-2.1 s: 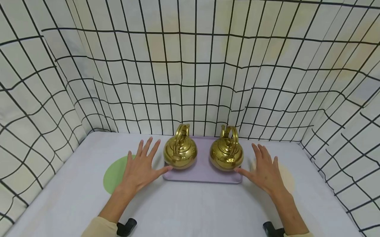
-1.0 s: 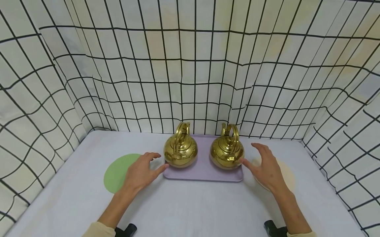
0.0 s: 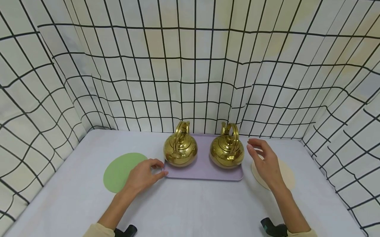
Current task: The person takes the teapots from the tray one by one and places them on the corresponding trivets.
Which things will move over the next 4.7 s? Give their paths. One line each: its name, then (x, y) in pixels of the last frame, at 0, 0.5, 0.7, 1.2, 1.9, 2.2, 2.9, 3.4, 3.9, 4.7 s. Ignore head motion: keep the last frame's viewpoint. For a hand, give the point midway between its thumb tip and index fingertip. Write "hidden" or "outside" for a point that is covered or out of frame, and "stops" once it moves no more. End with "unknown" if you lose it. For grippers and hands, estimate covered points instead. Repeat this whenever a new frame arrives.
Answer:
right hand: (241, 143) (237, 141) (236, 141) (233, 141) (230, 140) (227, 141) (227, 142) (226, 143) (226, 143) (233, 142)

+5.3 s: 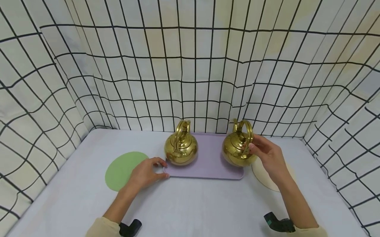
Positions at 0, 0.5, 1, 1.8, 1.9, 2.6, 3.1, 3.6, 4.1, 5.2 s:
gold metal teapot: (239, 148) (245, 149) (248, 148) (256, 150) (257, 150) (262, 155) (266, 155) (271, 158) (275, 161) (278, 164)
right hand: (240, 140) (247, 141) (250, 141) (258, 142) (260, 143) (266, 145) (270, 146) (275, 149) (280, 151) (284, 154)

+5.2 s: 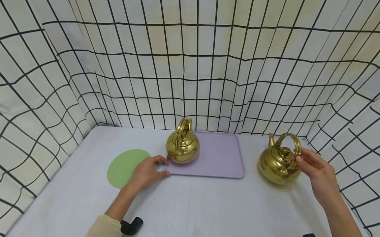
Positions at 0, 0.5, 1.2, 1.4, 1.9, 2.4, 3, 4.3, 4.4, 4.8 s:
right hand: (286, 153) (287, 155) (291, 158) (291, 156) (293, 150) (296, 147) (281, 146) (241, 154) (240, 154) (235, 156)

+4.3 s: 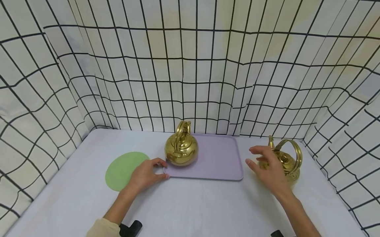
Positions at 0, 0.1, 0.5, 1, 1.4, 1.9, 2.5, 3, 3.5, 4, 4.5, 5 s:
left hand: (161, 172) (161, 172) (160, 172) (161, 172) (161, 172) (161, 172) (161, 172) (161, 172) (161, 172) (160, 172) (159, 167) (157, 152)
right hand: (240, 156) (238, 156) (234, 158) (229, 162) (226, 166) (224, 168) (221, 171) (219, 176) stops

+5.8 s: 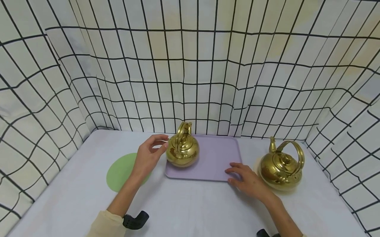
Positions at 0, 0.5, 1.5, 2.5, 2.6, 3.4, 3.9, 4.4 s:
gold metal teapot: (183, 149) (183, 149) (183, 149) (182, 149) (182, 149) (181, 147) (177, 146) (171, 147)
left hand: (161, 141) (166, 139) (172, 138) (172, 138) (172, 138) (170, 137) (164, 135) (158, 136)

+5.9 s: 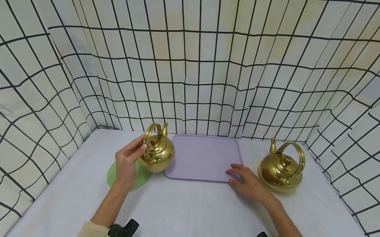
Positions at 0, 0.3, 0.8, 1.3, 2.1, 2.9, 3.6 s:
gold metal teapot: (157, 152) (153, 153) (147, 155) (139, 157) (132, 161) stops
left hand: (139, 140) (134, 140) (127, 141) (121, 143) (112, 145) (110, 148) (110, 150)

